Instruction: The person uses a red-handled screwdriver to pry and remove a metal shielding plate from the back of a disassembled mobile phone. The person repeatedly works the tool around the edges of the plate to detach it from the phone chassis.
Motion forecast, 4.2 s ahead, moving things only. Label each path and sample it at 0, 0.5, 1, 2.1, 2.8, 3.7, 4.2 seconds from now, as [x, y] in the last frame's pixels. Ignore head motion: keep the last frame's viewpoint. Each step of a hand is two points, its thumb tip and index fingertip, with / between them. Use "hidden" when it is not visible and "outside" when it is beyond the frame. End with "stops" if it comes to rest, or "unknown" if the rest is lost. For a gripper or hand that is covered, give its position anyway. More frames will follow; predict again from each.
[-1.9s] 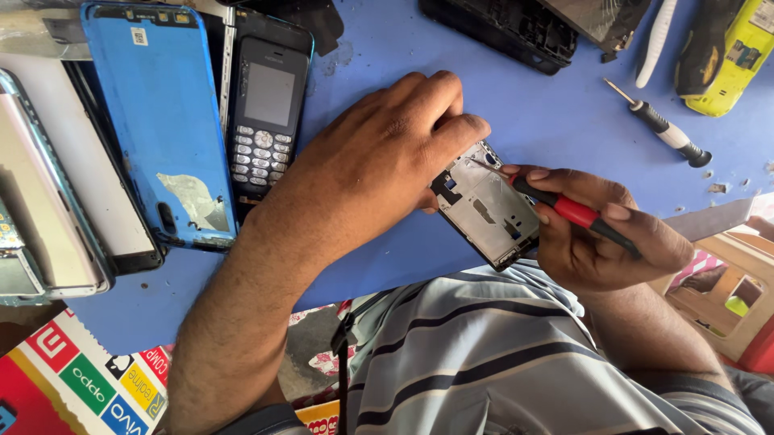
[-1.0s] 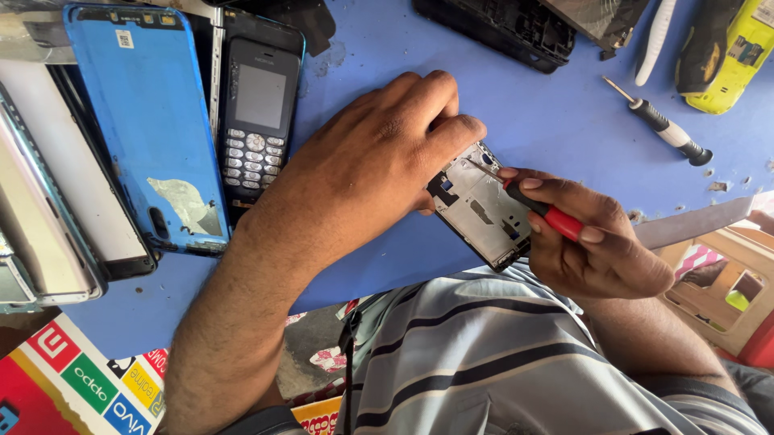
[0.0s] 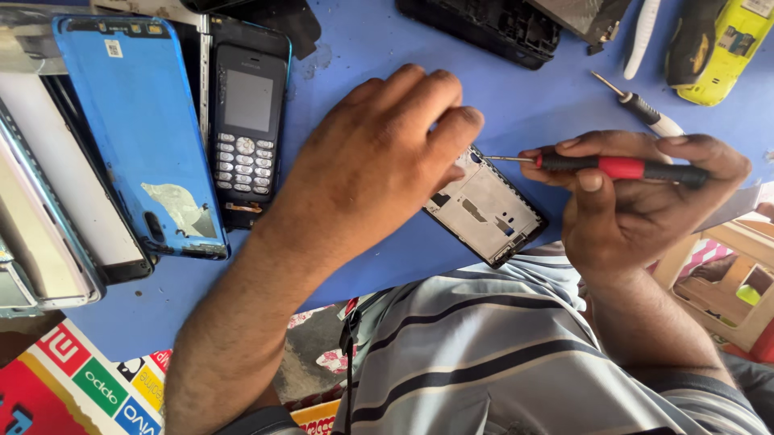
red and black screwdriver: [601, 166] [623, 165] [617, 156] [635, 143] [618, 156] [586, 150] [565, 138]
left hand: [461, 181]/[462, 127] [487, 167]/[485, 155] [506, 171]/[497, 162] [515, 330]/[520, 275] [491, 180]/[480, 174] [442, 225]/[455, 135] [424, 187]/[440, 150]
right hand: [588, 169]/[659, 157] [617, 168]/[688, 145] [617, 163]/[681, 136] [653, 142]/[697, 115] [623, 162]/[680, 136] [534, 148]/[639, 118] [524, 143]/[666, 101]

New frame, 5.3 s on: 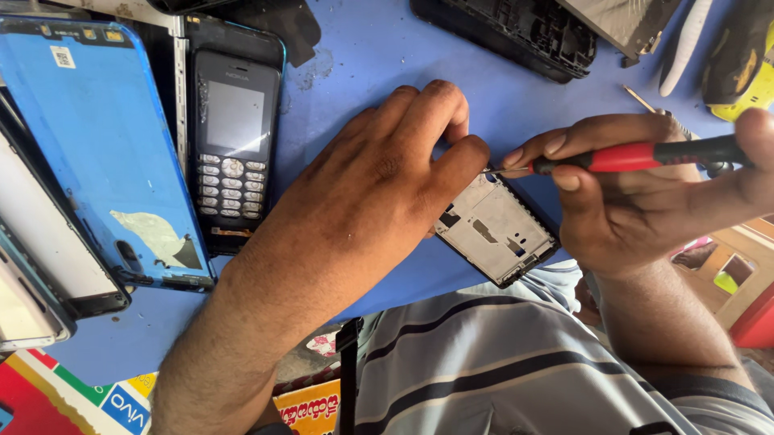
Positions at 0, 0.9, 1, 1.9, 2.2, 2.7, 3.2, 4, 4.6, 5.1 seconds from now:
red and black screwdriver: [612, 158] [607, 169] [604, 172] [591, 174] [589, 173] [586, 169] [593, 168] [586, 130] [579, 102] [598, 131]
left hand: [435, 191]/[455, 168] [432, 199]/[457, 168] [434, 198]/[457, 169] [437, 184]/[449, 159] [435, 186]/[449, 158] [434, 183]/[446, 159] [434, 183]/[445, 160] [435, 185]/[452, 152] [440, 194]/[455, 169] [436, 199]/[450, 169]
right hand: [561, 164]/[583, 139] [557, 172]/[603, 133] [555, 174]/[603, 133] [546, 177]/[551, 153] [546, 177]/[549, 154] [543, 178]/[541, 155] [549, 175]/[551, 152] [546, 134]/[662, 62] [538, 115]/[674, 19] [553, 150]/[723, 91]

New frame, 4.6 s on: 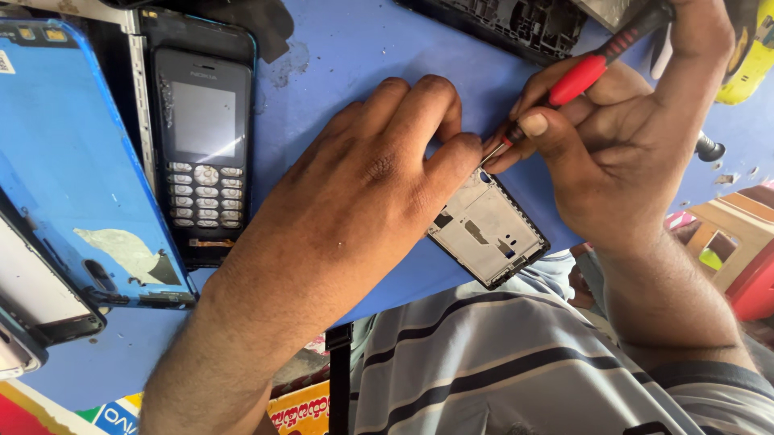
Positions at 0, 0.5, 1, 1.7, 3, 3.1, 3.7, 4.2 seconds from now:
red and black screwdriver: [571, 85] [593, 114] [571, 191] [582, 151] [577, 103] [578, 101] [575, 126] [577, 102]
phone chassis with metal plate: [476, 214] [476, 219] [470, 235] stops
left hand: [433, 188]/[447, 161] [428, 194]/[442, 162] [429, 191]/[437, 170] [419, 203]/[436, 172] [436, 186]/[442, 160] [433, 185]/[444, 160] [438, 186]/[443, 166] [427, 182]/[447, 160]
right hand: [530, 100]/outside [546, 136]/[721, 67] [527, 182]/[611, 174] [535, 152]/[696, 123] [542, 137]/[689, 51] [541, 137]/[689, 51] [538, 139]/[690, 84] [536, 120]/[674, 40]

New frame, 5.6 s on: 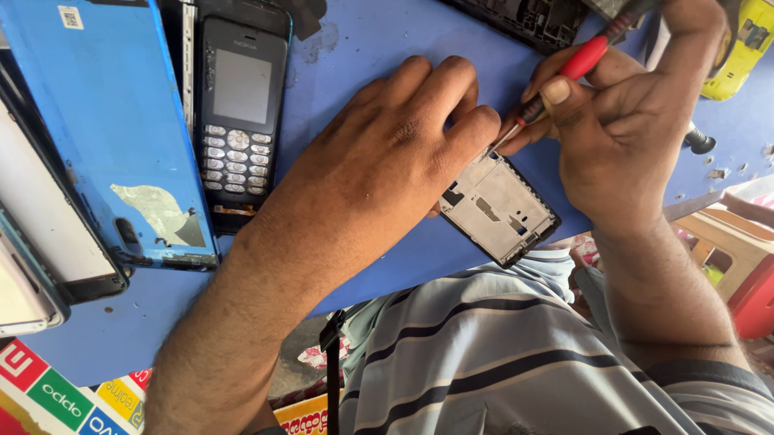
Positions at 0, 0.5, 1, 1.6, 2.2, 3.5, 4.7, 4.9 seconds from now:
red and black screwdriver: [573, 68] [601, 81] [591, 91] [590, 91] [592, 88] [594, 96] [589, 93] [587, 92]
left hand: [446, 156]/[471, 130] [443, 171]/[469, 132] [440, 177]/[467, 133] [441, 178]/[469, 133] [434, 178]/[468, 132] [437, 184]/[467, 136] [435, 196]/[473, 132] [428, 192]/[467, 133]
right hand: [557, 92]/[651, 19] [570, 95]/[687, 33] [554, 105]/[681, 43] [556, 97]/[694, 16] [553, 110]/[676, 47] [555, 110]/[686, 60] [551, 98]/[684, 43] [554, 107]/[679, 45]

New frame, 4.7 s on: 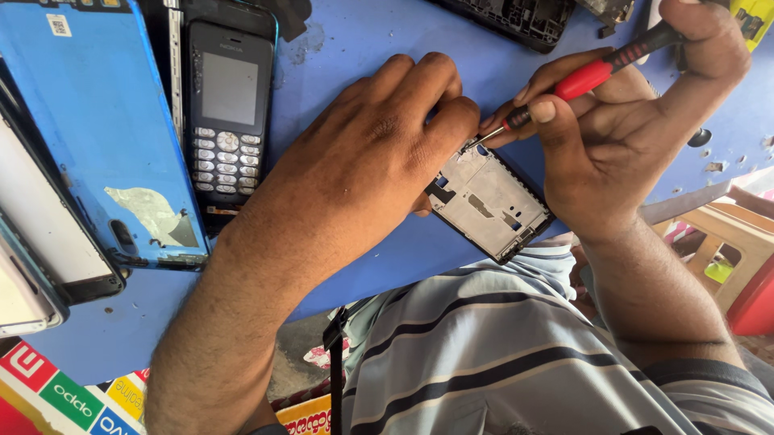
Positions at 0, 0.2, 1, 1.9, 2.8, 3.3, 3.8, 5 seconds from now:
red and black screwdriver: [576, 85] [574, 84] [579, 107] [568, 77] [556, 71] [620, 94] [615, 137] [567, 214]
phone chassis with metal plate: [481, 192] [480, 192] [478, 192] [484, 193] [485, 194] [503, 205] [491, 222] [466, 237]
left hand: [426, 193]/[459, 127] [418, 188]/[454, 128] [418, 182]/[449, 132] [423, 190]/[460, 129] [432, 185]/[462, 122] [467, 221]/[524, 113] [462, 213]/[526, 148] [454, 215]/[435, 187]
right hand: [540, 91]/[668, 30] [543, 100]/[664, 33] [538, 116]/[682, 56] [541, 99]/[640, 27] [534, 74]/outside [606, 106]/[729, 42] [603, 155]/[678, 124] [552, 230]/[558, 196]

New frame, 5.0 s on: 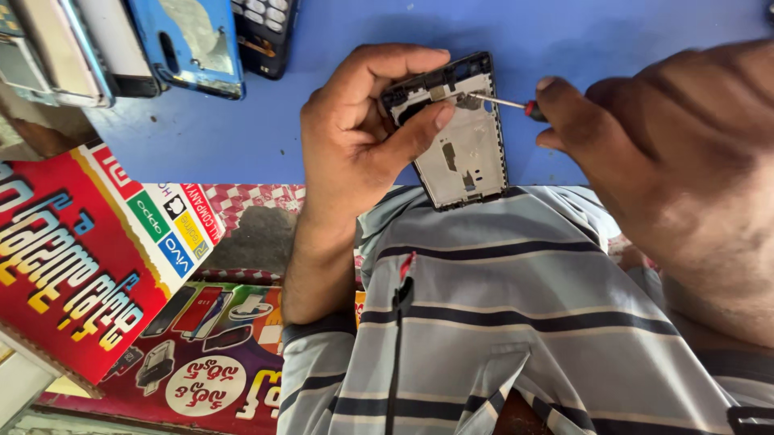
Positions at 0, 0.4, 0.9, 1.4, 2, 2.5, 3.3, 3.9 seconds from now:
red and black screwdriver: [564, 117] [573, 100] [554, 116] [546, 126] [549, 114] [559, 96] [567, 103] [555, 112]
phone chassis with metal plate: [452, 130] [455, 124] [446, 117] [444, 116] [446, 116] [444, 118] [449, 113] [448, 112]
left hand: [447, 105]/[429, 59] [456, 101]/[437, 58] [453, 89]/[437, 52] [451, 82]/[433, 50] [453, 81]/[434, 47] [451, 83]/[438, 50] [455, 86]/[442, 44] [456, 88]/[437, 53]
right hand: [546, 140]/[555, 87] [571, 116]/[565, 73] [542, 118]/[547, 77] [524, 126]/[538, 99] [530, 118]/[543, 111] [551, 123]/[554, 97] [580, 122]/[564, 89] [555, 126]/[546, 95]

